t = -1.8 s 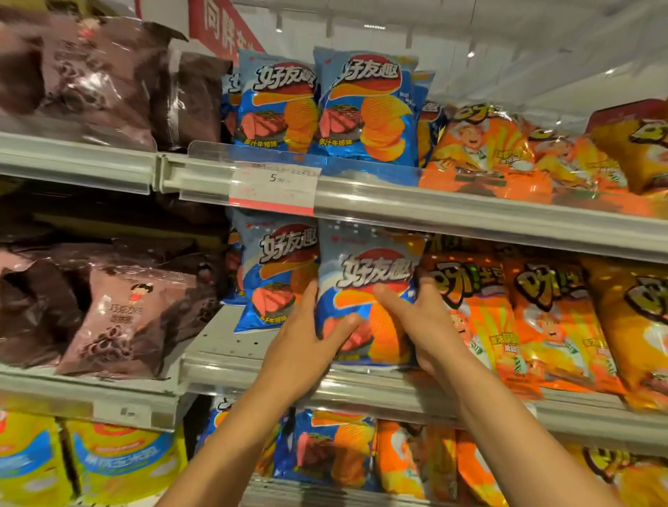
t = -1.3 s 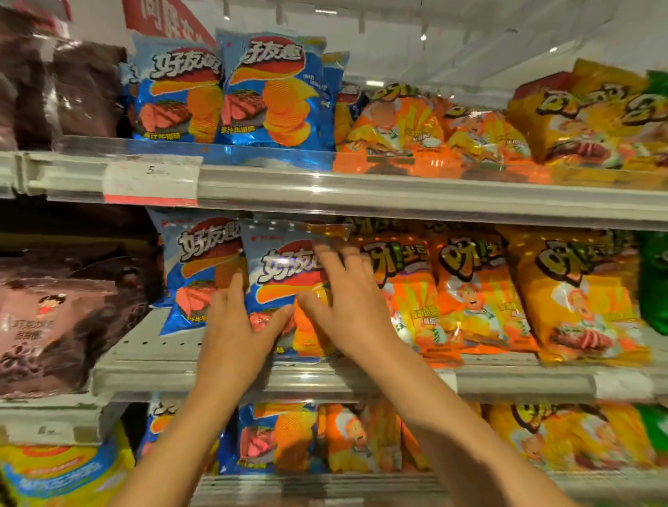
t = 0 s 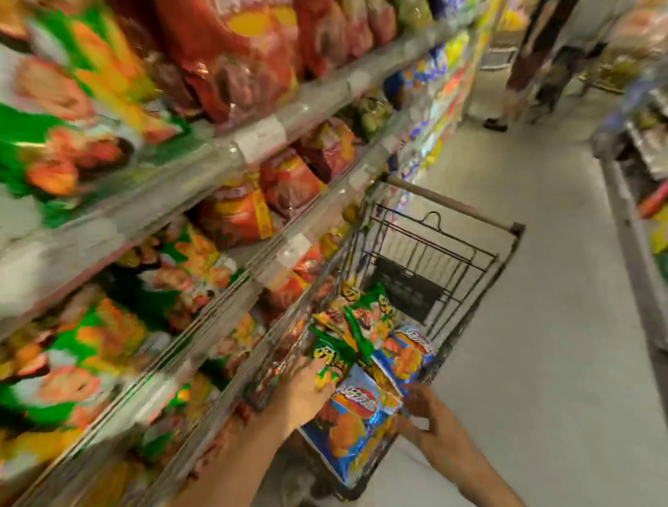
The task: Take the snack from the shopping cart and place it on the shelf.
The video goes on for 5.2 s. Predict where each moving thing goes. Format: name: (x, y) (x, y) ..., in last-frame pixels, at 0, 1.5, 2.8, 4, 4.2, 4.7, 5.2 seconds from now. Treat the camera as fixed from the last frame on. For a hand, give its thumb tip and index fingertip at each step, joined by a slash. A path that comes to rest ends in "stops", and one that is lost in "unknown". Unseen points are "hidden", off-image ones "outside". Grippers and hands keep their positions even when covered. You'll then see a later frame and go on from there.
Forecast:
blue chip bag: (405, 355) (411, 316) (272, 355) outside hidden hidden hidden
green potato stick bag: (371, 314) (384, 284) hidden hidden hidden hidden hidden
left hand: (333, 384)/(324, 369) (378, 311)/(366, 305) unknown
right hand: (389, 425)/(397, 395) (397, 336)/(396, 345) (288, 466)/(292, 298) (8, 261)/outside unknown

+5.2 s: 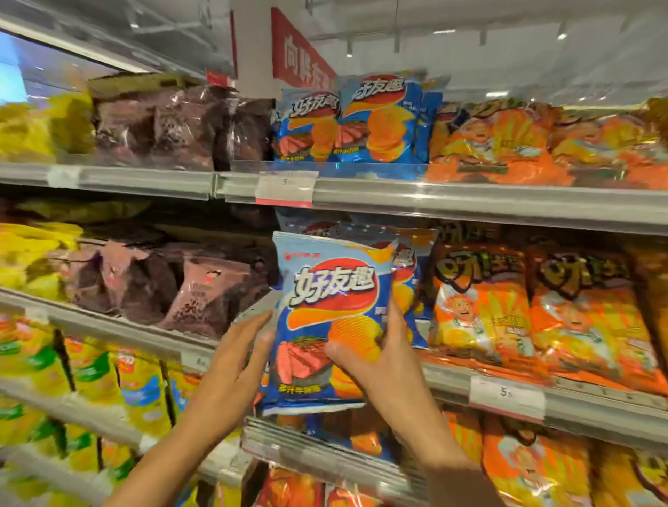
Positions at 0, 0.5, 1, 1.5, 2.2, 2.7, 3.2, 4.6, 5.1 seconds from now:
blue chip bag: (329, 322) (281, 257) (260, 258) (244, 259) hidden hidden hidden hidden hidden
left hand: (272, 338)/(277, 311) (263, 278)/(264, 256) (272, 297)/(275, 266) (285, 341)/(287, 299) outside outside outside outside outside
right hand: (326, 344)/(372, 282) (279, 273)/(318, 243) (291, 265)/(327, 235) (283, 273)/(291, 242) outside unknown

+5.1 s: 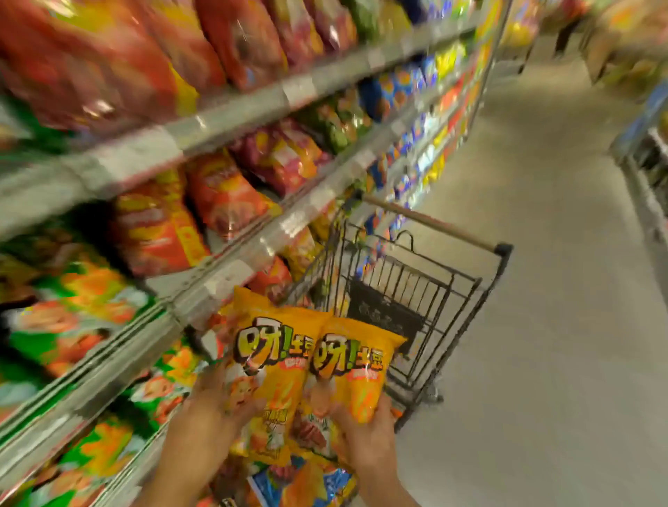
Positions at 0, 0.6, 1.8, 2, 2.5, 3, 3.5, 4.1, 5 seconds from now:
yellow potato stick bag: (344, 387) (228, 490) outside outside hidden outside hidden hidden outside
left hand: (262, 403)/(230, 355) outside unknown
right hand: (327, 410)/(354, 391) outside/(264, 504) unknown

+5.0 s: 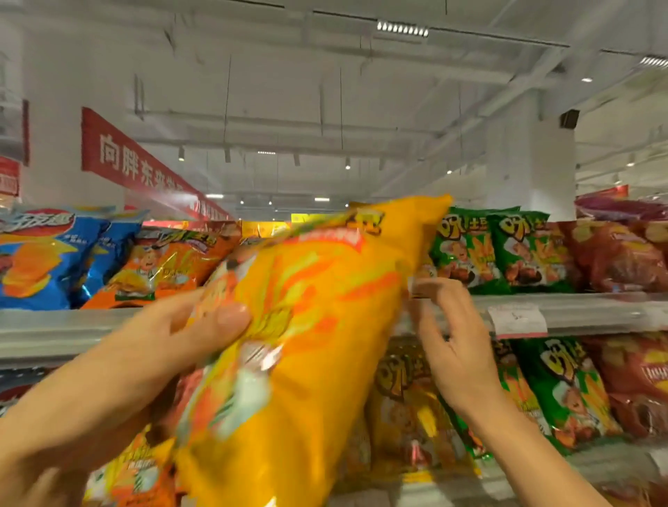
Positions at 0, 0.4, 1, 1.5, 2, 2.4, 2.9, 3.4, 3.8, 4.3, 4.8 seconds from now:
yellow potato stick bag: (297, 350) (324, 225) (331, 264) stops
left hand: (258, 318)/(268, 300) (338, 235)/(318, 220) (332, 258)/(310, 228) (416, 405)/(402, 350) outside outside outside outside outside outside outside
right hand: (406, 303)/(398, 286) (361, 307)/(379, 270) (373, 308)/(366, 281) (434, 401)/(448, 355) outside outside outside outside outside outside outside

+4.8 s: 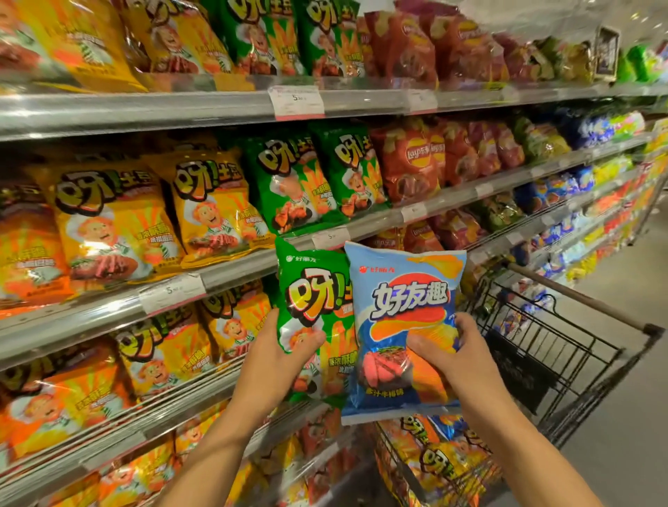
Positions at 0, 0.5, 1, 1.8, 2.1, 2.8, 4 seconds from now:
green potato stick bag: (316, 319) (370, 181) outside (367, 34) (352, 26) hidden hidden
blue chip bag: (405, 332) (473, 197) (475, 13) (443, 51) (411, 48) outside outside
left hand: (324, 331)/(308, 304) (374, 218)/(342, 182) outside (371, 37)/(333, 56) (358, 34)/(327, 4) outside unknown
right hand: (414, 341)/(432, 318) (489, 212)/(497, 190) (480, 11)/outside (451, 47)/(448, 35) (421, 45)/(416, 30) outside outside

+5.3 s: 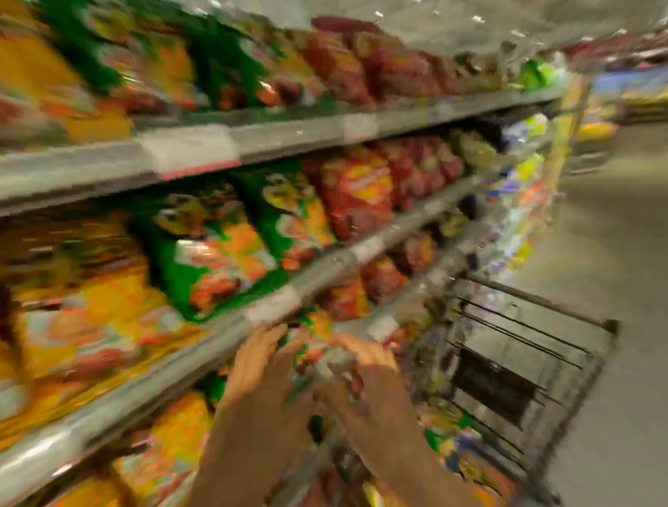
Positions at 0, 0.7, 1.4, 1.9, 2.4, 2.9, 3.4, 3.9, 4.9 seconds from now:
orange potato stick bag: hidden (415, 453) (401, 495) (404, 467) (402, 406) (402, 411) (352, 459) outside hidden
yellow potato stick bag: hidden (446, 489) outside outside (460, 434) (495, 465) (501, 458) (533, 489) hidden
left hand: (315, 382)/(304, 340) (422, 442)/(412, 426) (400, 490)/(382, 484) (406, 473)/(401, 466) (416, 429)/(409, 420) (415, 437)/(382, 383) (368, 474)/(348, 440) outside unknown
right hand: (318, 381)/(329, 339) (449, 485)/(466, 479) outside (421, 499)/outside (455, 433)/(461, 431) (498, 477)/(498, 441) (500, 476)/(499, 405) outside/(495, 403) unknown

